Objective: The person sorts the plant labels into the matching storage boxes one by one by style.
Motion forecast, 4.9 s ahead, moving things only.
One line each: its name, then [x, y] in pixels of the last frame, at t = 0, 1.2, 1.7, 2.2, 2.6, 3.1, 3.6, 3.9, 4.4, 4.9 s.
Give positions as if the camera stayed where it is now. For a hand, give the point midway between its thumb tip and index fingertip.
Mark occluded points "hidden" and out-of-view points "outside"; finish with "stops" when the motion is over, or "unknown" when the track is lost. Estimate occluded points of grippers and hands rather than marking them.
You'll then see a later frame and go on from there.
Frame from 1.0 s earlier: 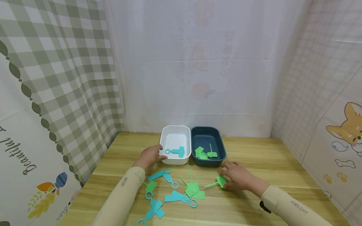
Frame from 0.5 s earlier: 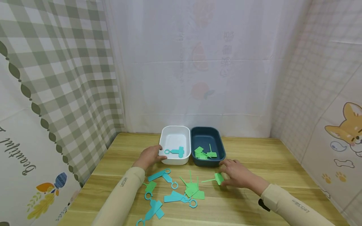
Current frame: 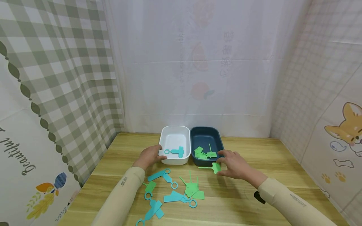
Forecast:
turquoise plant label with ring: [158, 175] [158, 175] [158, 175] [158, 175] [158, 175] [159, 174] [161, 171] [157, 168] [151, 158] [161, 149]
left hand: [167, 155] [167, 155] [167, 155] [158, 158] [155, 175] [158, 181] [158, 175] [155, 171] [149, 162] [159, 153]
right hand: [222, 170] [221, 152] [223, 155] [223, 155] unknown

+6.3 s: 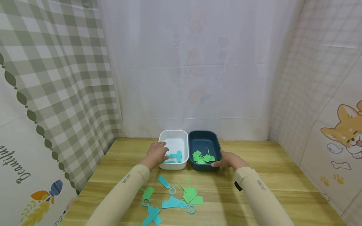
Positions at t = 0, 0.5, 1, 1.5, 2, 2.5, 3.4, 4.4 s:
turquoise plant label with ring: [150, 218] [150, 218] [150, 218] [150, 218] [150, 218] [152, 214] [153, 206] [154, 168]
left hand: [171, 157] [166, 157] [158, 160] [157, 180] [152, 216] [148, 222] [148, 211] [152, 173]

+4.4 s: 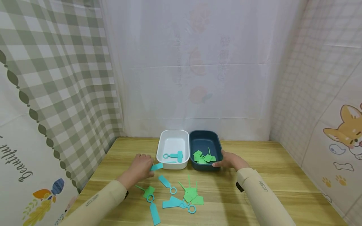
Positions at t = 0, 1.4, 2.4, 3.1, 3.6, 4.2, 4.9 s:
turquoise plant label with ring: [154, 168] [173, 153] [172, 160] stops
left hand: [152, 172] [172, 154] [165, 156] [159, 161] [156, 174] [162, 181] [161, 183]

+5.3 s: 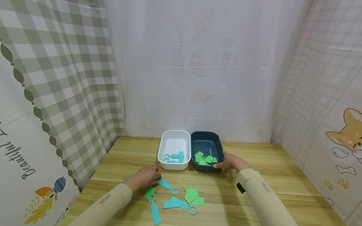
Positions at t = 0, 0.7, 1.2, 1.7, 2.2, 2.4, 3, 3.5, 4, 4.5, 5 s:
turquoise plant label with ring: [167, 185] [167, 183] [162, 180] [163, 175] [166, 169] [168, 167] [170, 159] [171, 155] [173, 153] [172, 161] [172, 161]
left hand: [162, 184] [159, 184] [155, 183] [155, 178] [160, 172] [161, 170] [165, 162] [165, 158] [166, 156] [164, 156] [152, 162]

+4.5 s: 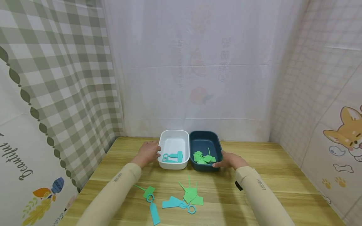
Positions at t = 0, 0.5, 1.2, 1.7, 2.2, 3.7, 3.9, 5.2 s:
green plant label with thin stem: [149, 191] [149, 191] [149, 191] [149, 191] [150, 190] [150, 165] [152, 162] [179, 155]
left hand: [162, 156] [151, 162] [146, 179] [145, 190] [145, 190] [144, 168] [145, 165] [174, 157]

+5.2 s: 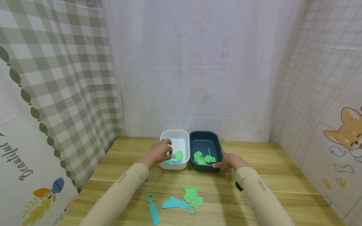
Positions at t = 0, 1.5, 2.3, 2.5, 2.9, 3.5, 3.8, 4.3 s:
green plant label with thin stem: [179, 155] [201, 159] hidden hidden hidden hidden hidden hidden
left hand: [174, 157] [203, 157] [190, 159] [187, 160] [178, 166] [166, 184] [158, 195] [155, 203]

